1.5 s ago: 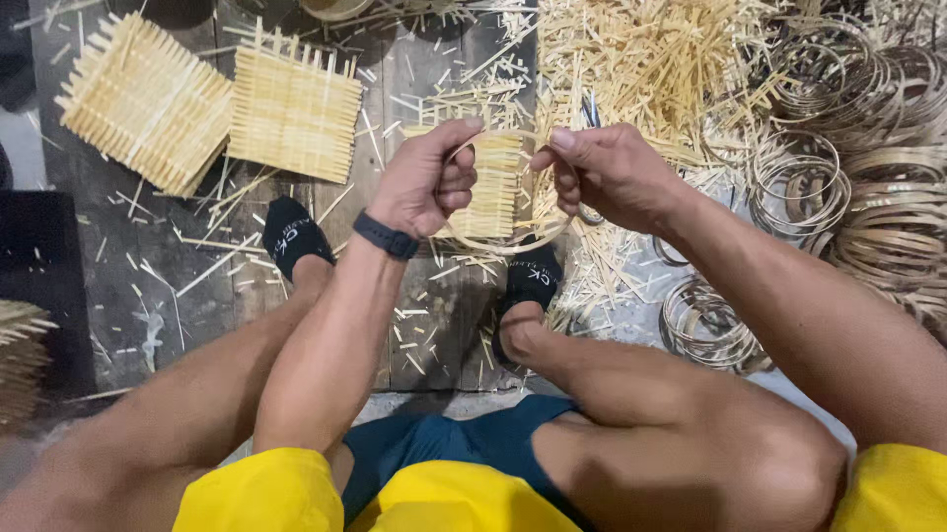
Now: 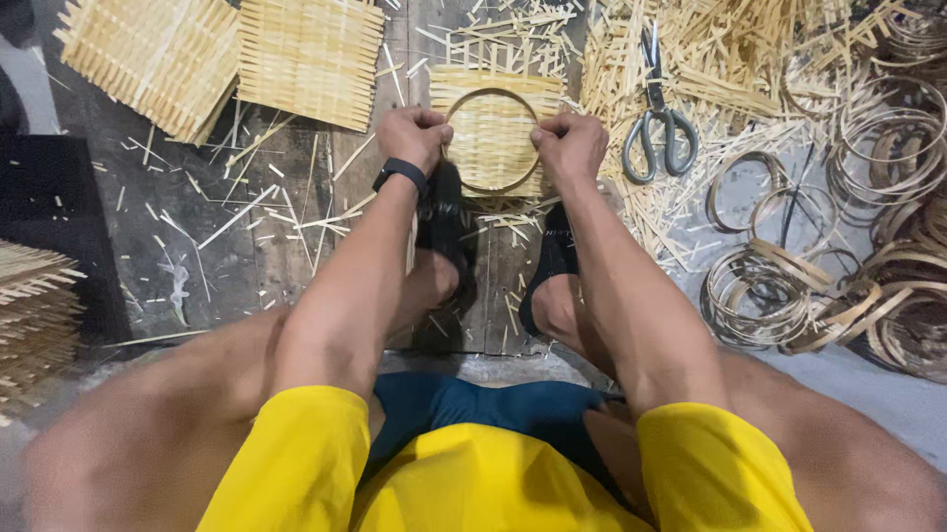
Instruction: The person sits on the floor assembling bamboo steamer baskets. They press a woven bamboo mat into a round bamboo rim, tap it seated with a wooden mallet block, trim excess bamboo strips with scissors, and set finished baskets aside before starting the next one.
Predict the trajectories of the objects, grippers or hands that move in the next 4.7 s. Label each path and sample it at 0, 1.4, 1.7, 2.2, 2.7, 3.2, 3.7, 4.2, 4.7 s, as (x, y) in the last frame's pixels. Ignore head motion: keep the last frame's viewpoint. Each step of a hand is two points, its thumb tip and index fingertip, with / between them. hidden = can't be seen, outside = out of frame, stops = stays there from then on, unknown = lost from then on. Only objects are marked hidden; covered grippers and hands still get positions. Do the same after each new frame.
bamboo rim ring: (491, 140) (505, 148) (506, 154) (524, 101) (493, 141) (512, 134) stops
woven bamboo mat: (493, 130) (508, 128) (507, 124) (537, 96) (511, 135) (527, 116) (525, 110) stops
round wooden block with handle: hidden hidden hidden (515, 140) (492, 143) (512, 131) stops
large metal scissors: (656, 106) (656, 106) (656, 106) (656, 106) (653, 103) (659, 182) (593, 141) stops
left hand: (447, 131)/(440, 123) (507, 98)/(509, 97) (508, 91)/(501, 97) (510, 124)/(506, 96) (493, 166)/(464, 127) (529, 172)/(531, 102) (532, 160)/(503, 103) (510, 155)/(494, 94) (523, 155)/(522, 104)
right hand: (537, 134)/(543, 128) (500, 186)/(499, 203) (530, 120)/(535, 135) (744, 73)/(766, 67) (632, 162)/(665, 131) (628, 188)/(646, 206) (607, 169)/(626, 154) (602, 163)/(630, 146) (597, 161)/(626, 142)

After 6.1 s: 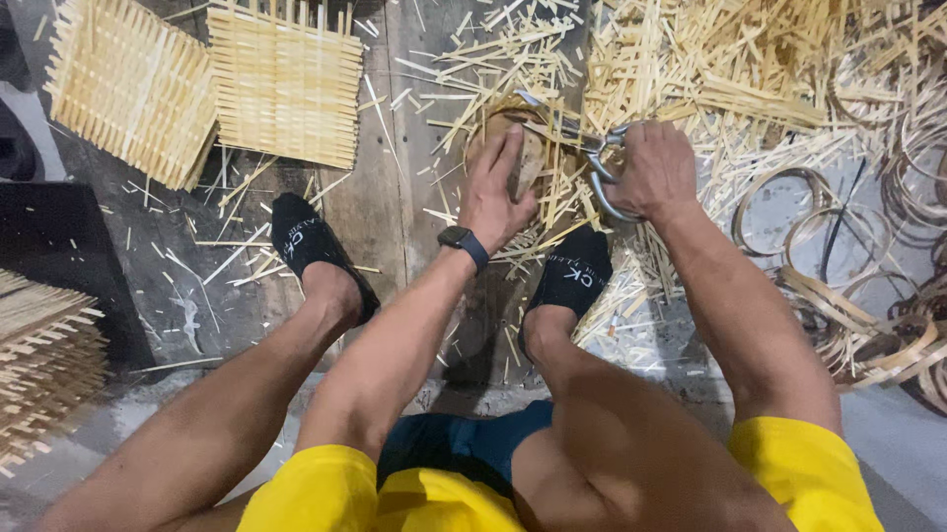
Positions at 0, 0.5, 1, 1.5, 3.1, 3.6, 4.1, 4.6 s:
bamboo rim ring: (509, 151) (504, 156) (507, 153) (503, 159) (502, 174) (518, 171) (414, 145) hidden
woven bamboo mat: (509, 152) (504, 157) (507, 156) (503, 160) (502, 176) (518, 171) (414, 145) hidden
round wooden block with handle: (509, 151) (504, 156) (507, 153) (506, 158) (504, 173) (537, 181) (531, 170) (543, 183)
large metal scissors: (590, 145) (600, 152) (606, 152) (612, 151) (674, 102) stops
left hand: (526, 196)/(517, 126) (514, 201)/(533, 140) (518, 199)/(535, 164) (511, 208)/(523, 182) (477, 189)/(482, 182) (516, 143)/(513, 131) (382, 93)/(384, 83) (304, 19)/(289, 16)
right hand: (608, 177)/(640, 152) (624, 170)/(642, 163) (619, 174)/(648, 156) (633, 175)/(648, 170) (546, 196)/(550, 209) (522, 174)/(535, 160) (556, 177)/(543, 174) (559, 186)/(547, 185)

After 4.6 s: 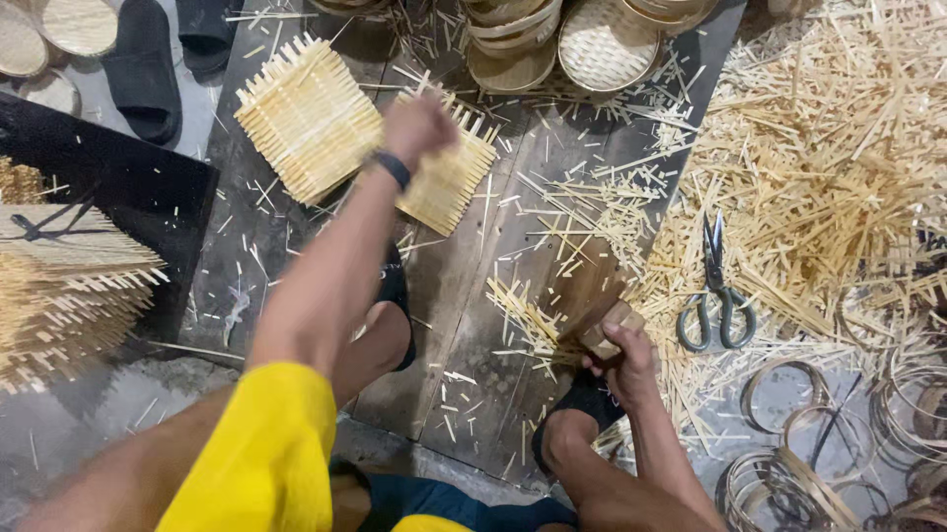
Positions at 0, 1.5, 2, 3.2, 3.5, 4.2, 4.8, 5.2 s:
round wooden block with handle: (601, 319) (555, 275) (555, 275) hidden hidden hidden hidden hidden
woven bamboo mat: (441, 167) (337, 110) (325, 133) (564, 275) (553, 282) (571, 288) stops
bamboo rim ring: hidden hidden hidden hidden hidden (801, 378) (624, 381) (600, 393)
left hand: (454, 136)/(442, 130) (363, 173)/(361, 168) (366, 216)/(330, 155) (516, 269)/(496, 247) (510, 273)/(501, 257) (529, 262)/(525, 239) (613, 312)/(607, 329) (582, 263)/(591, 325)
right hand: (613, 326)/(599, 320) (588, 306)/(577, 316) (593, 320)/(582, 324) (589, 292)/(594, 284) (594, 299)/(607, 289) (759, 393)/(761, 390) (635, 351)/(656, 333) (591, 336)/(596, 323)

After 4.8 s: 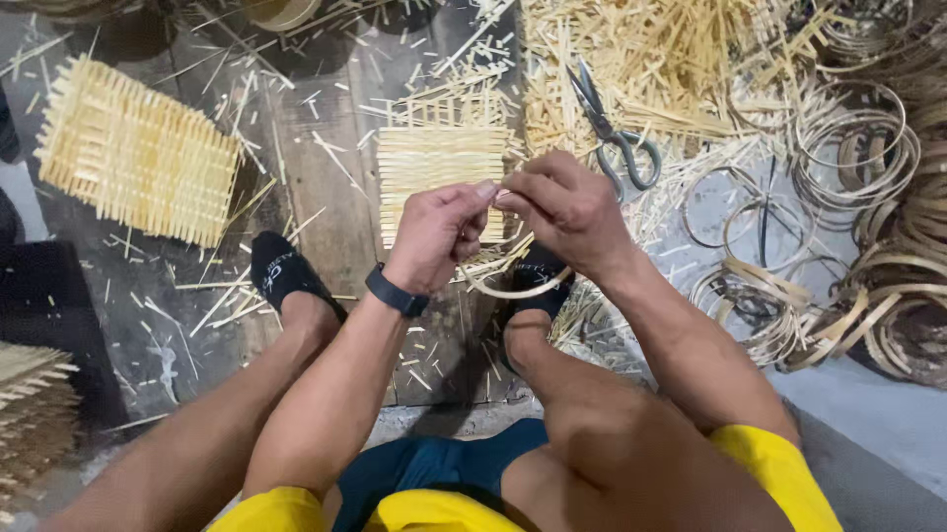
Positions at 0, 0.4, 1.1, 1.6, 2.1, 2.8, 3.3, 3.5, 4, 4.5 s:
bamboo rim ring: (515, 241) (499, 263) (481, 208) (447, 172) (454, 181) (450, 185) (457, 185) (454, 189) (465, 193) (463, 196)
left hand: (480, 180)/(487, 201) (429, 144)/(469, 203) (425, 132)/(419, 155) (376, 124)/(385, 139) (406, 178)/(402, 174) (407, 185)/(400, 174) (410, 174)/(402, 176) (408, 174)/(404, 174) (457, 146)/(456, 139) (455, 140)/(452, 150)
right hand: (505, 205)/(510, 176) (464, 212)/(457, 195) (541, 136)/(529, 173) (503, 149)/(509, 137) (495, 175)/(502, 164) (494, 172)/(499, 167) (499, 173)/(503, 170) (499, 176)/(503, 172) (456, 234)/(457, 252) (488, 163)/(499, 185)

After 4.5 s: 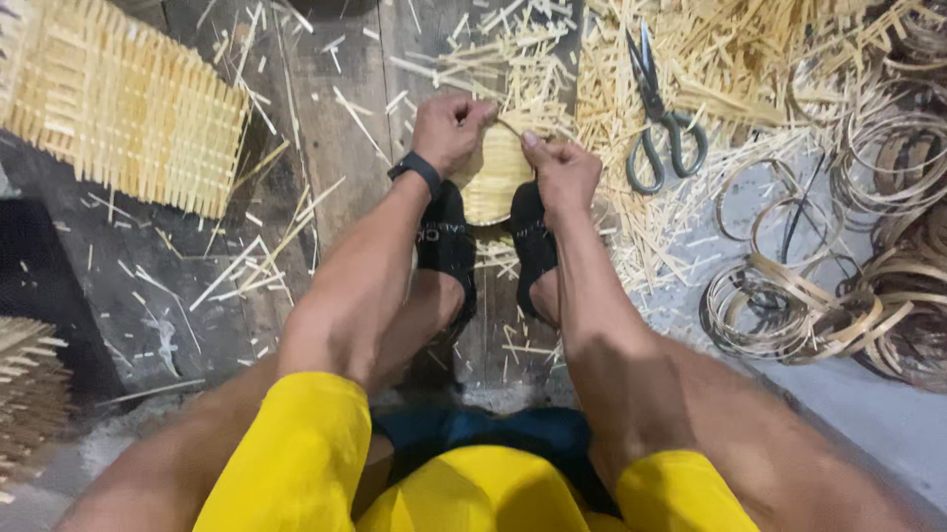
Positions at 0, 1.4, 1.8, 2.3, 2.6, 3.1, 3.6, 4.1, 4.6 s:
round wooden block with handle: hidden (466, 145) (492, 148) (493, 149) (502, 151) stops
large metal scissors: (656, 114) (654, 133) (646, 186) (603, 189) (592, 167) (602, 157) (597, 155) (590, 153) (589, 147)
woven bamboo mat: (494, 168) (478, 150) (501, 154) (496, 155) (504, 157) stops
bamboo rim ring: (494, 171) (466, 147) (491, 151) (490, 149) (499, 153) stops
left hand: (491, 107)/(484, 117) (496, 163)/(463, 105) (503, 183)/(489, 120) (506, 186)/(494, 129) (530, 185)/(512, 130) (510, 190)/(498, 134) (501, 197)/(512, 145) (529, 196)/(516, 152) (525, 195)/(526, 157)
right hand: (525, 137)/(534, 162) (628, 175)/(638, 152) (582, 205)/(587, 220) (579, 212)/(611, 208) (593, 193)/(620, 182) (601, 175)/(625, 163) (601, 175)/(625, 158) (606, 170)/(622, 153) (593, 170)/(624, 147)

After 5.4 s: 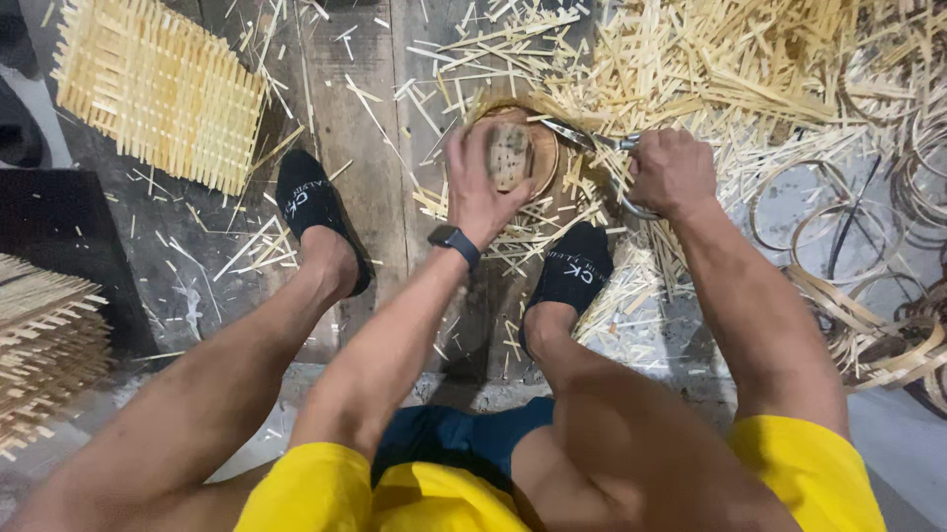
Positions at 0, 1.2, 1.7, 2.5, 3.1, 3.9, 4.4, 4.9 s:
round wooden block with handle: (509, 154) (511, 154) (507, 154) (520, 200) (504, 178) (537, 158) (531, 168) (558, 173)
large metal scissors: (604, 143) (606, 149) (614, 146) (705, 108) stops
woven bamboo mat: (509, 154) (511, 156) (507, 155) (520, 197) (504, 181) (525, 141) (501, 136) (331, 57)
bamboo rim ring: (511, 152) (513, 154) (507, 154) (520, 194) (504, 180) (525, 141) (501, 136) (331, 57)
left hand: (525, 191)/(507, 128) (526, 190)/(531, 134) (516, 199)/(535, 149) (508, 153)/(508, 142) (481, 202)/(488, 197) (509, 111)/(509, 110) (476, 81)/(474, 119) (253, 47)/(286, 48)
right hand: (636, 166)/(649, 150) (613, 181)/(647, 157) (618, 178)/(656, 162) (551, 175)/(553, 172) (545, 193)/(546, 198) (514, 172)/(523, 171) (518, 170)/(530, 142) (561, 179)/(555, 176)

